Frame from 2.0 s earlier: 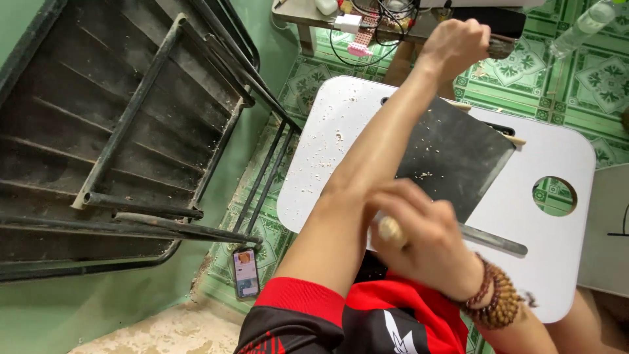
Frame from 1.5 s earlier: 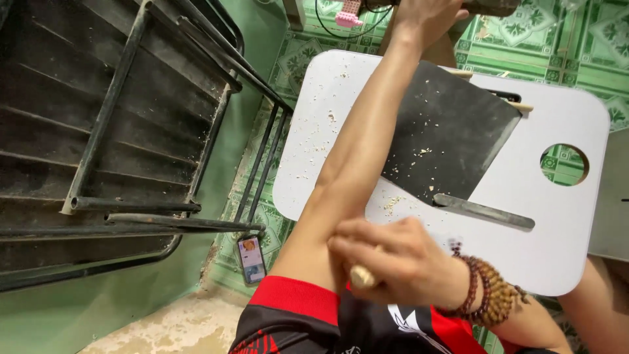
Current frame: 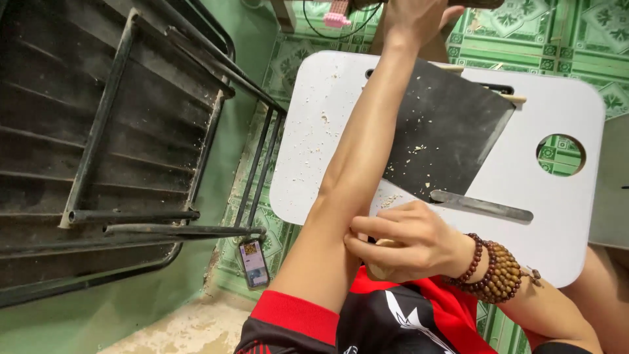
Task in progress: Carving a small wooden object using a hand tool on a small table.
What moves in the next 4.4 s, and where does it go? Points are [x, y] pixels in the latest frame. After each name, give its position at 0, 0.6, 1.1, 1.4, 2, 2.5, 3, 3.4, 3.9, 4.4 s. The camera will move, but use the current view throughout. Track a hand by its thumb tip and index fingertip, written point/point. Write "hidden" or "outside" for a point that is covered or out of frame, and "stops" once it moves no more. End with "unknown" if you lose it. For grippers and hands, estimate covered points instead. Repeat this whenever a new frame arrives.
small pale wooden block: hidden [409, 193] [380, 254] [466, 190] [460, 228] [463, 225] [467, 231] [475, 237] [457, 234] [454, 224]
small dark-handled carving knife: hidden hidden hidden [447, 44] [411, 206] [408, 211] [408, 211] [407, 214] [410, 219] [420, 224]
left hand: [445, 30]/[413, 15] [420, 41]/[396, 29] [424, 33]/[409, 22] [439, 58]/[443, 50] [412, 208]/[423, 201] [406, 215]/[416, 208] [406, 214]/[414, 206] [404, 216]/[415, 209] [405, 223]/[415, 216] [413, 228]/[422, 220]
right hand: [371, 234]/[352, 236] [391, 188]/[370, 186] [364, 257]/[348, 258] [442, 200]/[447, 174] [445, 235]/[446, 215] [454, 231]/[465, 203] [473, 234]/[452, 203] [500, 225]/[452, 214] [460, 238]/[438, 213] [439, 223]/[449, 193]

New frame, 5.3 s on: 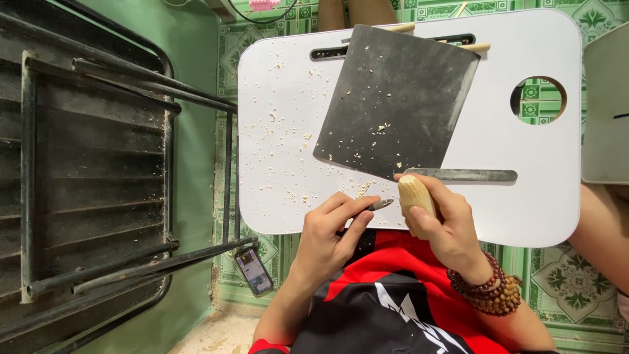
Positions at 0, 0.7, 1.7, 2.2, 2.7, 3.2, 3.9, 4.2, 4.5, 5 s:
small pale wooden block: [416, 202] [417, 201] [403, 198] [402, 201] [400, 206] [396, 202] [398, 203] [397, 205] [399, 208] [402, 207]
right hand: [416, 206]/[402, 181] [416, 201]/[401, 177] [391, 205]/[390, 178] [387, 208]/[391, 185] [381, 205]/[385, 197] [382, 210]/[384, 187] [381, 208]/[380, 190] [380, 207]/[381, 202] [380, 206]/[383, 207] [380, 209]/[389, 205]

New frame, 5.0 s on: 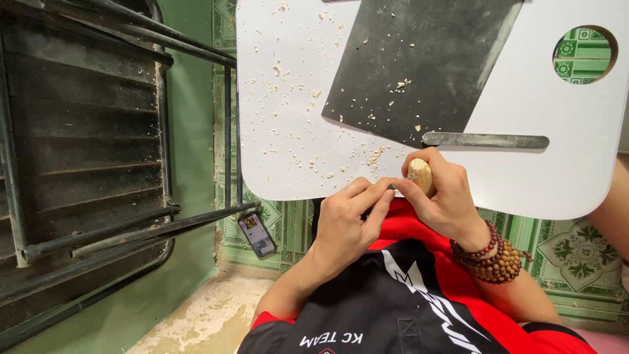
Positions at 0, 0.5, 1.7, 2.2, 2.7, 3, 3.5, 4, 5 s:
right hand: [396, 180]/[406, 176] [397, 182]/[405, 180] [398, 188]/[405, 180] [395, 182]/[405, 192] [394, 190]/[401, 171] [397, 185]/[402, 176] [394, 182]/[402, 183] [393, 185]/[399, 174] [394, 187]/[402, 180]

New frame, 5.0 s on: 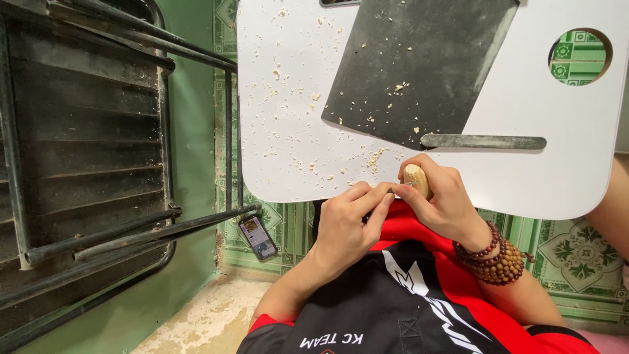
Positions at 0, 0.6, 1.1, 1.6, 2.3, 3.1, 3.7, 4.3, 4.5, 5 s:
right hand: [394, 187]/[402, 180] [393, 183]/[407, 192] [392, 192]/[400, 169] [396, 191]/[399, 172] [394, 186]/[406, 191] [395, 188]/[406, 187] [393, 194]/[407, 185] [395, 185]/[409, 191] [394, 191]/[409, 186] [392, 188]/[405, 185]

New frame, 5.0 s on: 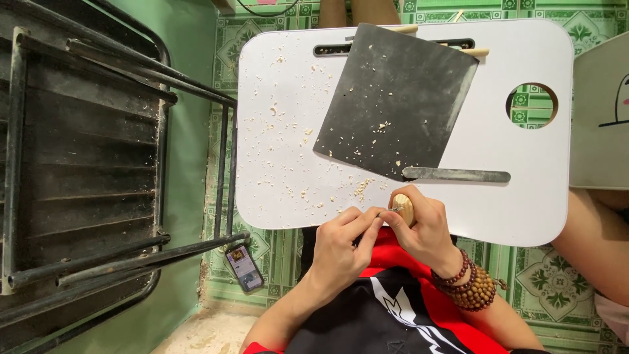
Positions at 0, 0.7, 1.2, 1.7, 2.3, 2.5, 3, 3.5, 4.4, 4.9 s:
small pale wooden block: [403, 209] [411, 202] [419, 214] [414, 214] [411, 201] [410, 198] [405, 206] [412, 209] [405, 202] [402, 205]
small dark-handled carving knife: [381, 213] [360, 197] [366, 204] [367, 206] [368, 205] [368, 205] [368, 204] [378, 207] stops
left hand: [377, 223]/[385, 213] [358, 206]/[366, 195] [362, 211]/[372, 199] [363, 213]/[372, 202] [364, 212]/[373, 201] [363, 212]/[373, 201] [363, 211]/[373, 200] [371, 215]/[381, 204] stops
right hand: [380, 213]/[392, 210] [397, 202]/[398, 185] [414, 218]/[400, 203] [402, 218]/[394, 202] [392, 201]/[394, 177] [387, 202]/[396, 170] [388, 212]/[389, 169] [422, 199]/[401, 179] [385, 208]/[388, 190] [383, 207]/[384, 198]

